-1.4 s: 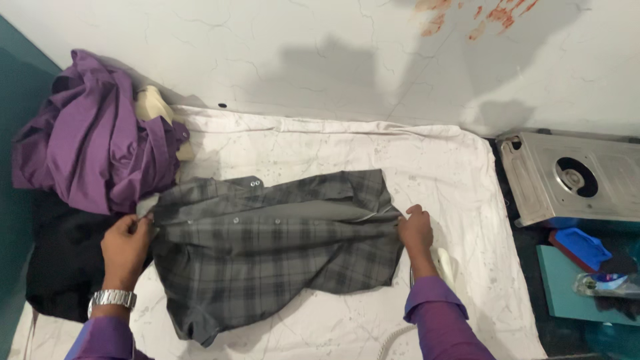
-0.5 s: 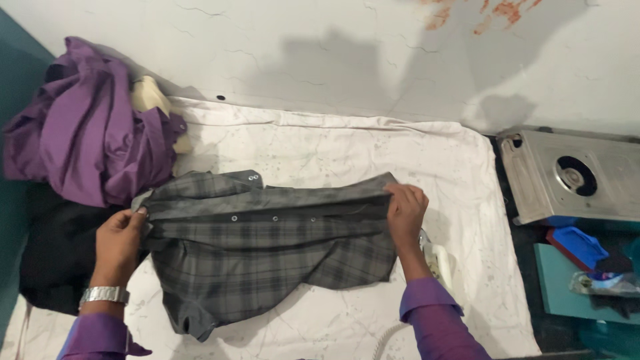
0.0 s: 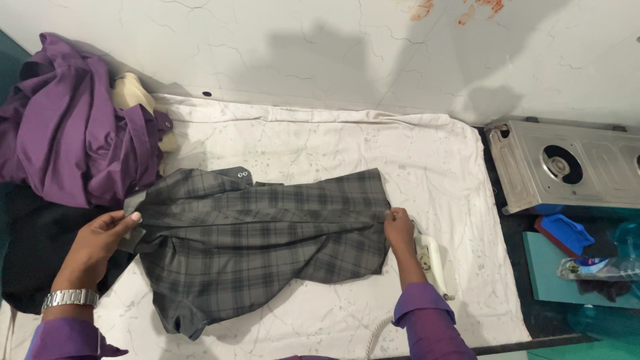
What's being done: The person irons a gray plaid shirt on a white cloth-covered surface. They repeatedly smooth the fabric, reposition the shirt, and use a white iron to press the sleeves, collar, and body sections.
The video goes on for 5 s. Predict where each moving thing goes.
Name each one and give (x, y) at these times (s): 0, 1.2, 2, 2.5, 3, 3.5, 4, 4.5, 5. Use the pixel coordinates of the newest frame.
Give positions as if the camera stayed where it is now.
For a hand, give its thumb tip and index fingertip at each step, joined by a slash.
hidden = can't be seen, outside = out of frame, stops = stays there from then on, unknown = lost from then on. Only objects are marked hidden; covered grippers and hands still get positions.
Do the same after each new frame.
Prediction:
gray plaid shirt: (258, 238) (254, 249) (246, 252) (253, 253) (253, 250) stops
left hand: (136, 218)/(136, 219) (107, 232)/(102, 242) (89, 239)/(83, 247) (124, 247)/(103, 247) (283, 253)/(282, 249) (312, 240)/(317, 229) (321, 235)/(320, 227) (318, 220)/(319, 218) (318, 222)/(322, 218)
right hand: (387, 214)/(394, 209) (384, 207)/(387, 206) (380, 211)/(382, 212) (371, 216)/(380, 210) (311, 256)/(313, 252) (331, 243)/(331, 234) (332, 240)/(335, 233) (327, 233)/(328, 225) (331, 227)/(332, 222)

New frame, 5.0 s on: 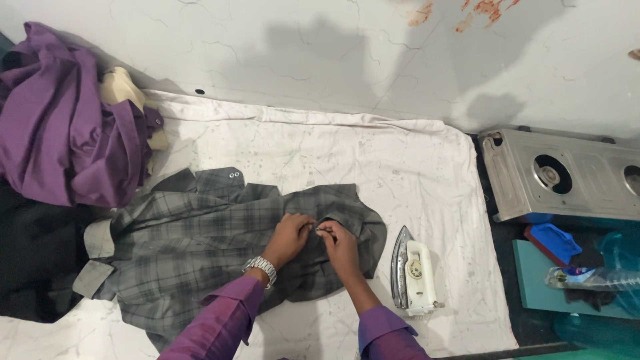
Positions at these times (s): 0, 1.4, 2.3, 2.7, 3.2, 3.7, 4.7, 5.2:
left hand: (308, 226)/(312, 222) (312, 234)/(314, 231) (292, 228)/(286, 213) (110, 233)/(70, 232) (110, 244)/(96, 257) (103, 250)/(85, 255) (282, 232)/(284, 231) (282, 233)/(284, 231)
right hand: (320, 231)/(322, 227) (320, 235)/(321, 225) (328, 235)/(328, 227) (353, 228)/(367, 222) (352, 227)/(362, 226) (372, 226)/(379, 222) (295, 248)/(296, 235) (291, 244)/(293, 239)

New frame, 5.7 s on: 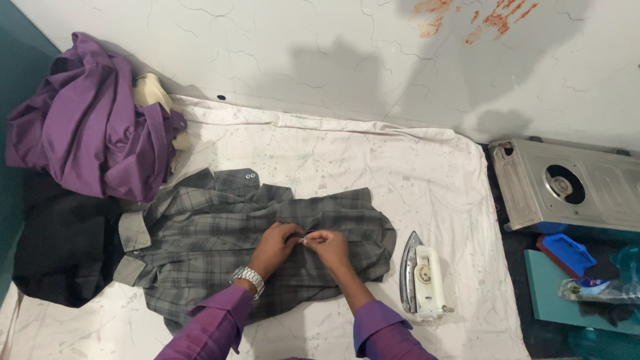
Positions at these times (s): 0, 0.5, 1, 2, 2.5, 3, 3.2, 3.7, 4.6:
left hand: (300, 239)/(301, 233) (297, 238)/(296, 234) (303, 241)/(301, 231) (157, 239)/(140, 248) (145, 235)/(136, 252) (256, 240)/(259, 233) (267, 251)/(267, 237) (269, 234)/(270, 233) (272, 239)/(273, 236)
right hand: (305, 240)/(307, 237) (306, 240)/(307, 235) (308, 237)/(309, 234) (374, 228)/(383, 229) (400, 219)/(405, 217) (293, 246)/(289, 242) (283, 265)/(279, 259) (282, 253)/(281, 237) (282, 246)/(282, 243)

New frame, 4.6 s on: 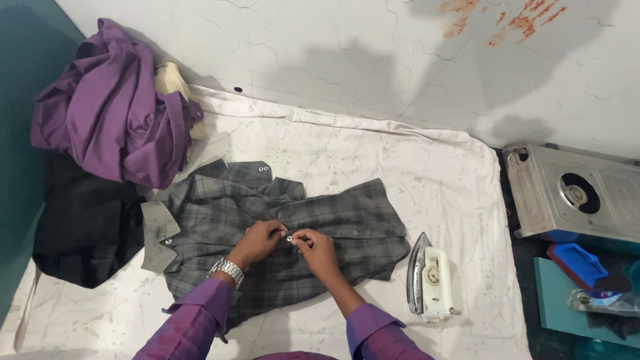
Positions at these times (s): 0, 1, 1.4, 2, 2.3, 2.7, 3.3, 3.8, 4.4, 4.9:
left hand: (283, 233)/(284, 230) (284, 239)/(285, 230) (287, 238)/(284, 231) (207, 219)/(191, 205) (167, 231)/(152, 236) (166, 223)/(157, 236) (243, 243)/(249, 232) (254, 247)/(255, 232) (254, 232)/(253, 231) (257, 235)/(256, 234)
right hand: (293, 241)/(293, 238) (291, 238)/(292, 227) (292, 237)/(294, 232) (361, 221)/(369, 211) (385, 227)/(394, 218) (416, 214)/(419, 211) (276, 248)/(270, 243) (266, 251)/(266, 241) (264, 250)/(261, 242) (264, 250)/(269, 246)

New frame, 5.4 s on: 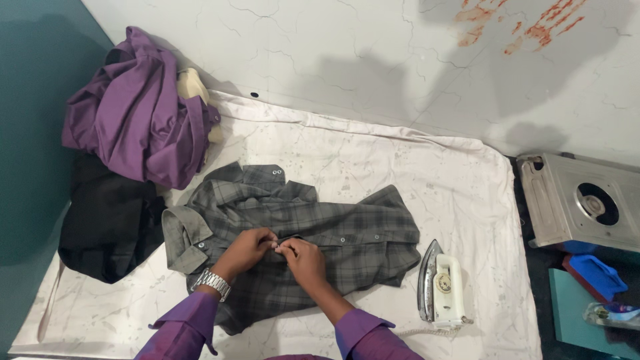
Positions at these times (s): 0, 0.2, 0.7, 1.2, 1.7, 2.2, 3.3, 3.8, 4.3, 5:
gray plaid shirt: (290, 249) (290, 250) (289, 250) (291, 249) (290, 251) (288, 250) (295, 219) stops
left hand: (274, 243)/(274, 241) (273, 247)/(275, 240) (272, 247)/(273, 240) (274, 243)/(272, 236) (245, 236)/(229, 222) (179, 227)/(173, 232) (215, 206)/(189, 182) (242, 258)/(223, 244) (216, 245)/(215, 239) (219, 249)/(219, 240)
right hand: (278, 246)/(281, 248) (279, 244)/(280, 247) (281, 247)/(282, 240) (281, 246)/(282, 241) (325, 225)/(329, 216) (402, 228)/(413, 229) (408, 227)/(421, 217) (388, 255)/(403, 253) (401, 229)/(405, 229) (375, 268)/(384, 255)

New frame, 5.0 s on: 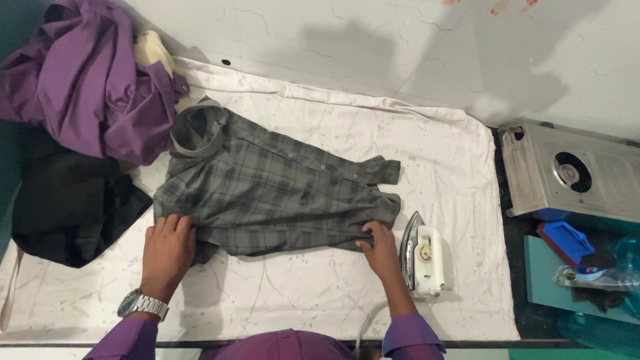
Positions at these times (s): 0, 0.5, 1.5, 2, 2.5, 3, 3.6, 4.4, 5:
gray plaid shirt: (272, 195) (275, 192) (273, 179) (277, 178) (278, 178) (275, 176) (287, 186) (264, 229) (273, 85)
left hand: (194, 230)/(193, 221) (193, 222)/(191, 212) (244, 226)/(243, 217) (247, 213)/(248, 210) (261, 225)/(258, 216) (250, 221)/(246, 215) (130, 174)/(130, 172) (194, 206)/(192, 203) (172, 37)/(170, 36)
right hand: (357, 241)/(366, 228) (404, 204)/(405, 200) (439, 151)/(443, 146) (432, 148)/(436, 143) (432, 147)/(437, 141) (434, 148)/(440, 142) (473, 161)/(476, 164) (326, 214)/(330, 210) (415, 102)/(418, 103)

